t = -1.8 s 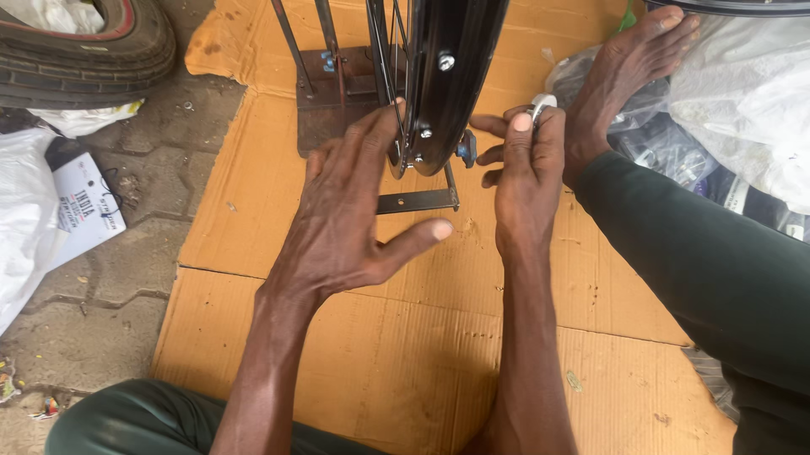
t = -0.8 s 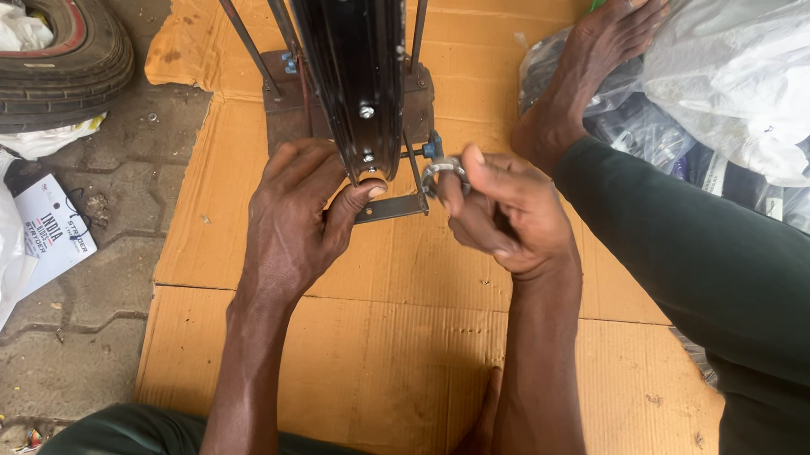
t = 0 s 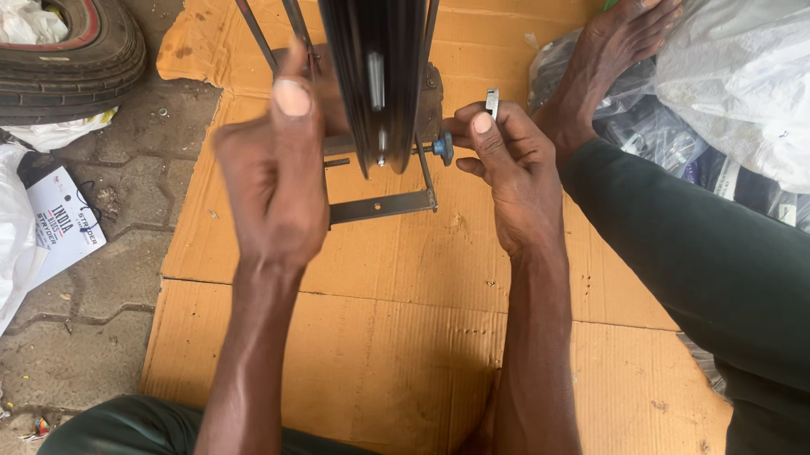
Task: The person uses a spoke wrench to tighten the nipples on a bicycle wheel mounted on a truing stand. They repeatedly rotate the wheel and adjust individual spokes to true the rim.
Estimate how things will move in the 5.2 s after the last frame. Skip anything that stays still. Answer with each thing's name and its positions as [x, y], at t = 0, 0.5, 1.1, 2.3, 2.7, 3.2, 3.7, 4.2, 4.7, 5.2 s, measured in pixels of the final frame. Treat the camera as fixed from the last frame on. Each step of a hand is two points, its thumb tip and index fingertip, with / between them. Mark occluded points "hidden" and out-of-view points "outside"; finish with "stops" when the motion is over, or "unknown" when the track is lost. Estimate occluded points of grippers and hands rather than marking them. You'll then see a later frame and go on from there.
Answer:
black spoked bicycle wheel: [375, 76] [371, 68] [371, 59] [366, 46] [374, 51] [371, 56] [352, 54] [345, 59] [305, 38] [289, 28]
silver ring-shaped spoke wrench: [492, 104] [497, 117] [498, 105] [488, 112] [485, 115] [484, 118] [487, 118] [491, 118] [482, 111] [463, 111]
left hand: [299, 85]/[324, 137] [306, 153]/[343, 112] [362, 171]/[347, 148] [404, 150]/[352, 132] [401, 159]/[363, 145] [389, 173]/[368, 168] [380, 178]/[360, 153] [375, 184]/[360, 174] [370, 189]/[357, 164] [359, 194]/[349, 148]
right hand: [477, 117]/[460, 120] [489, 116]/[473, 138] [490, 110]/[471, 130] [474, 124]/[462, 127] [470, 125]/[460, 129] [470, 126]/[462, 131] [473, 124]/[464, 132] [477, 125]/[468, 131] [457, 135]/[501, 90] [444, 133]/[465, 77]

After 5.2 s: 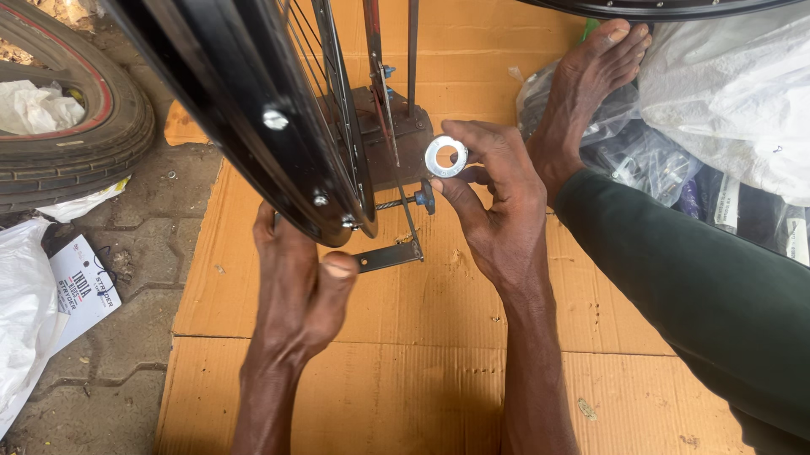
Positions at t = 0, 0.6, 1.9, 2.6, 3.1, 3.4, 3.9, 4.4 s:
black spoked bicycle wheel: [272, 101] [294, 95] [350, 99] [339, 29] [310, 11] outside outside [398, 57]
silver ring-shaped spoke wrench: [445, 157] [430, 159] hidden hidden hidden hidden outside hidden
left hand: [347, 250]/[340, 199] [376, 255]/[348, 200] [351, 111]/[280, 65] [364, 159]/[346, 147] [346, 84]/outside [351, 57]/outside [350, 66]/outside outside

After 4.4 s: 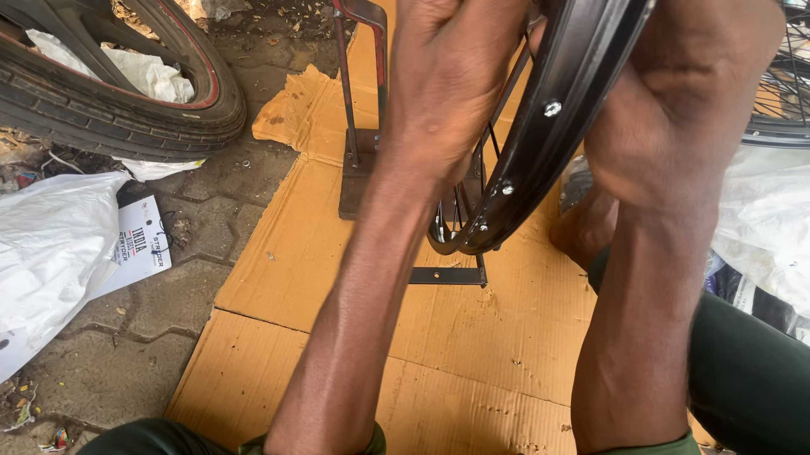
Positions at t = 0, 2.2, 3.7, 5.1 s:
black spoked bicycle wheel: [538, 114] hidden [529, 51] [510, 117]
left hand: outside/[534, 38] [545, 29]/[518, 81] [562, 19]/[500, 98] [461, 13]/[490, 63]

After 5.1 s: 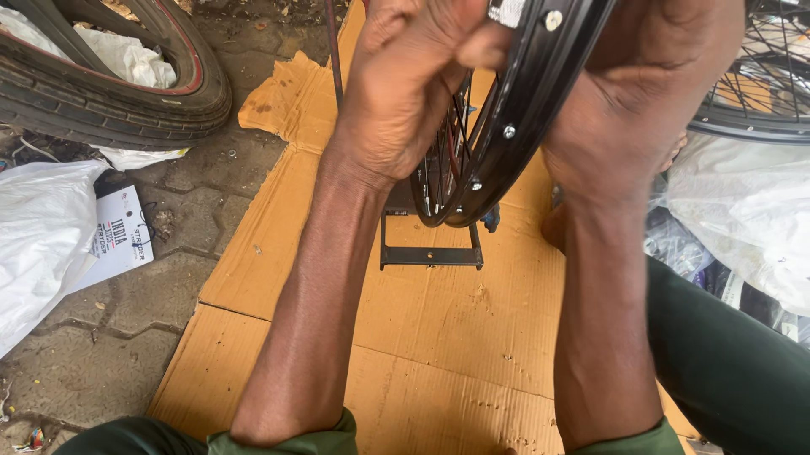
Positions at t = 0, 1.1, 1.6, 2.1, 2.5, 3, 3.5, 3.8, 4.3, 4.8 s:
black spoked bicycle wheel: [506, 107] [480, 143] [428, 145] [408, 145] [404, 146] [414, 149] [405, 152] [384, 153] [397, 145] [483, 181]
silver ring-shaped spoke wrench: [506, 10] hidden [497, 130] [488, 144] [488, 146] [451, 233] [499, 267] [475, 263] [526, 203] [497, 220]
left hand: outside/[486, 50] [385, 149]/[427, 182] [440, 241]/[410, 223] [431, 248]/[404, 233] [426, 247]/[403, 235] [426, 242]/[406, 226] [423, 244]/[410, 235] [419, 248]/[409, 247] [428, 239]/[412, 226] [320, 200]/[397, 148]
right hand: [505, 34]/[575, 4] [511, 103]/[514, 89] [500, 135]/[498, 113] [494, 147]/[490, 125] [492, 149]/[490, 127] [460, 228]/[452, 217] [489, 261]/[485, 246] [477, 263]/[477, 249] [520, 201]/[527, 181] [501, 221]/[499, 189]

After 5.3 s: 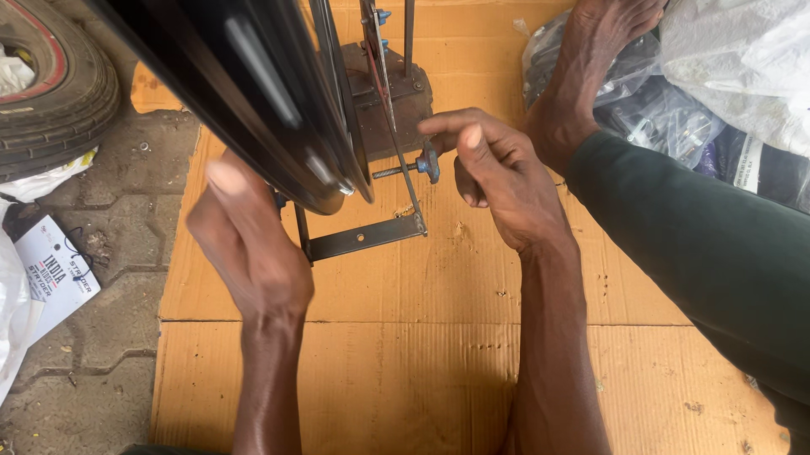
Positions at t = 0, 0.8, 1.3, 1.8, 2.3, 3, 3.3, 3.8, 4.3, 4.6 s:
black spoked bicycle wheel: [259, 91] [257, 93] [242, 98] [277, 102] [263, 104] [292, 106] [324, 101] [282, 95] [399, 84] [394, 90]
silver ring-shaped spoke wrench: hidden hidden hidden hidden hidden hidden [482, 179] [494, 161] [507, 124] [492, 102]
left hand: [226, 180]/[285, 184] [358, 220]/[326, 192] [357, 222]/[335, 192] [360, 212]/[336, 193] [359, 210]/[344, 191] [347, 220]/[328, 180] [364, 201]/[334, 177] [354, 196]/[357, 188] [378, 191]/[381, 179] [373, 191]/[380, 178]
right hand: [474, 130]/[430, 142] [484, 115]/[430, 142] [477, 112]/[433, 149] [473, 113]/[433, 150] [474, 113]/[435, 151] [477, 108]/[438, 151] [496, 99]/[451, 141] [499, 133]/[497, 129] [490, 130]/[505, 110] [471, 120]/[491, 83]

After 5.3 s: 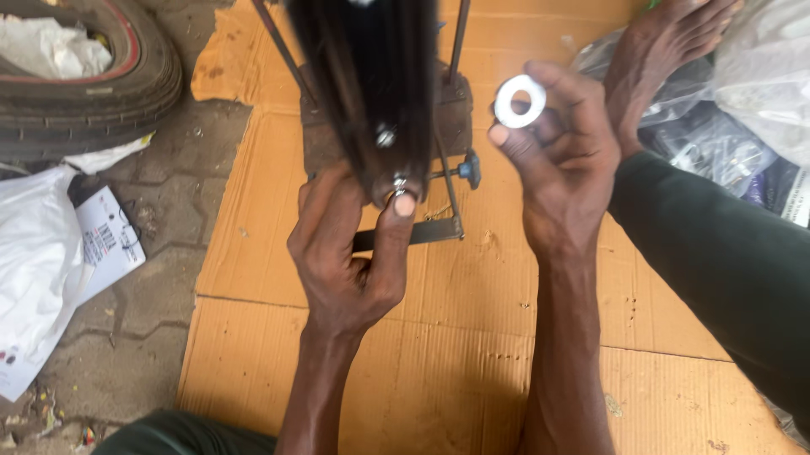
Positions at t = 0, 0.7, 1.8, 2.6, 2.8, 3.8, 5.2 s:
black spoked bicycle wheel: [373, 91] [277, 54] [304, 59] outside outside outside hidden
silver ring-shaped spoke wrench: [519, 101] [469, 134] [488, 129] outside outside outside hidden
left hand: [404, 196]/[399, 186] [393, 212]/[388, 200] [398, 211]/[390, 207] [474, 58]/outside outside outside unknown
right hand: [487, 135]/[527, 83] [462, 168]/[490, 91] [464, 162]/[488, 104] outside outside outside outside

